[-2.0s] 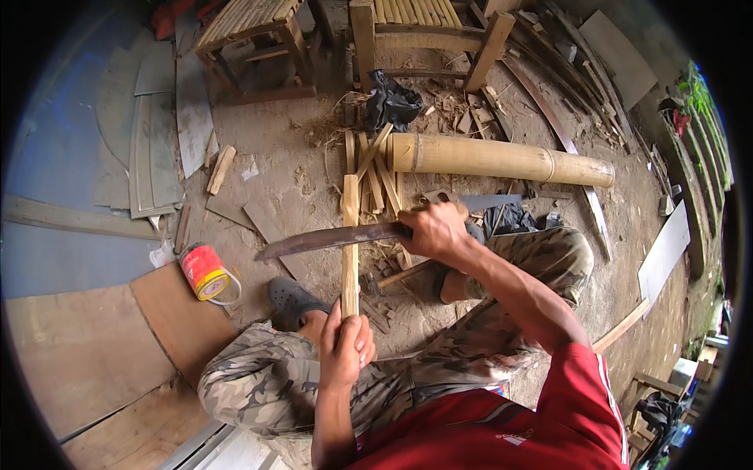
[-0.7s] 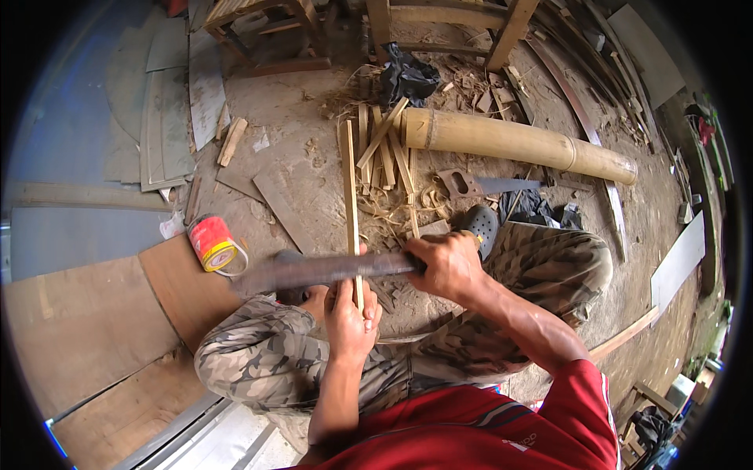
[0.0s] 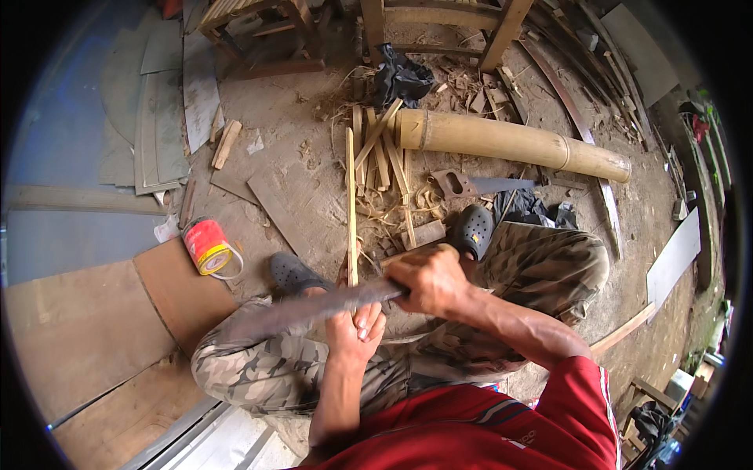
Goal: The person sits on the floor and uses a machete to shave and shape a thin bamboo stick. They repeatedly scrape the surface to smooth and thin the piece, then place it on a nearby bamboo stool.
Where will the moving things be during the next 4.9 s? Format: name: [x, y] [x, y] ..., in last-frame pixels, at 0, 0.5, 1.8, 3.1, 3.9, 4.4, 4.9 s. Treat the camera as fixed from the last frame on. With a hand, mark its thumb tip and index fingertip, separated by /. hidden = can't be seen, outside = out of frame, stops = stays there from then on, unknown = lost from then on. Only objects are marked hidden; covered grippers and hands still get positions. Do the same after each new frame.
machete: [339, 301] [359, 217] [347, 284] [429, 151] [400, 155] [356, 240] [369, 225]
thin flat bamboo stick: [352, 220] [361, 232] [349, 223] [354, 245] [388, 220] [371, 227] [369, 242]
left hand: [343, 279]/[355, 254] [343, 286]/[359, 262] [335, 279]/[349, 256] [336, 302]/[356, 281] [368, 269]/[388, 264] [362, 276]/[365, 254] [356, 292]/[361, 270]
right hand: [396, 289]/[401, 280] [411, 221]/[420, 217] [403, 274]/[406, 259] [445, 188]/[453, 188] [408, 230]/[411, 233] [414, 251]/[420, 244] [423, 227]/[429, 224]

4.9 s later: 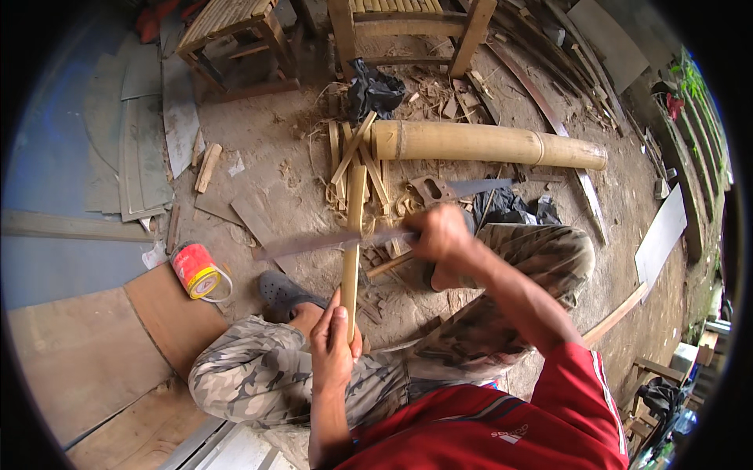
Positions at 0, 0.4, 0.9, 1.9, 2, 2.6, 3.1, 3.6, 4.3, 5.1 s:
machete: [351, 239] [364, 212] [391, 159] [459, 149] [457, 147] [331, 299] [342, 252] [347, 297] [377, 249] [343, 278]
thin flat bamboo stick: [352, 254] [359, 262] [339, 243] [375, 260] [382, 266] [349, 240] [348, 254] [352, 249] [363, 272] [347, 257]
left hand: [343, 303]/[347, 281] [343, 310]/[350, 289] [334, 304]/[343, 288] [300, 282]/[363, 281] [333, 294]/[385, 291] [335, 279]/[354, 263] [338, 293]/[355, 270] [339, 294]/[355, 272] [346, 320]/[362, 297] [342, 300]/[352, 299]
right hand: [403, 235]/[409, 232] [417, 217]/[425, 215] [420, 205]/[431, 204] [437, 185]/[436, 200] [436, 183]/[436, 199] [388, 287]/[391, 273] [395, 256]/[403, 252] [395, 270]/[398, 266] [411, 231]/[420, 235] [396, 284]/[399, 273]

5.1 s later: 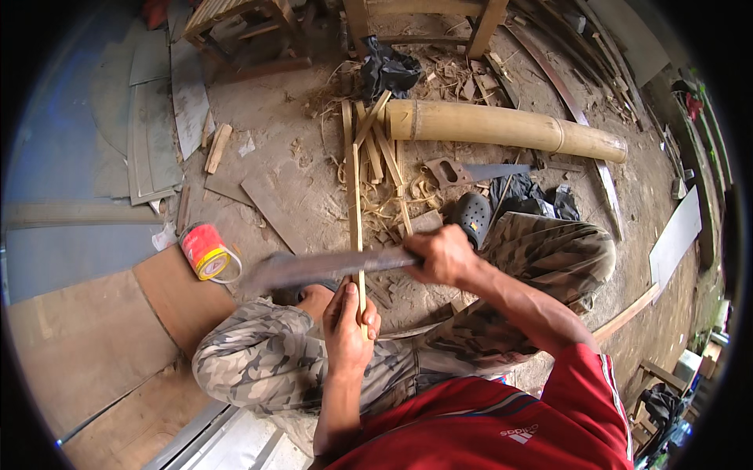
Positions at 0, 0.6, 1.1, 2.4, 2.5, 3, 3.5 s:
machete: [353, 262] [355, 246] [389, 192] [352, 272] [354, 272] [359, 246] [381, 182]
thin flat bamboo stick: [358, 241] [366, 237] [374, 252] [352, 228] [358, 228] [359, 229] [365, 235]
left hand: [350, 285]/[361, 284] [352, 281]/[368, 279] [355, 293]/[371, 275] [343, 275]/[362, 274] [344, 275]/[362, 256] [343, 279]/[364, 261] [345, 293]/[367, 290]
right hand: [408, 270]/[411, 258] [415, 247]/[419, 240] [427, 196]/[437, 195] [405, 264]/[412, 257] [408, 253]/[416, 247] [414, 243]/[425, 243] [433, 193]/[448, 194]

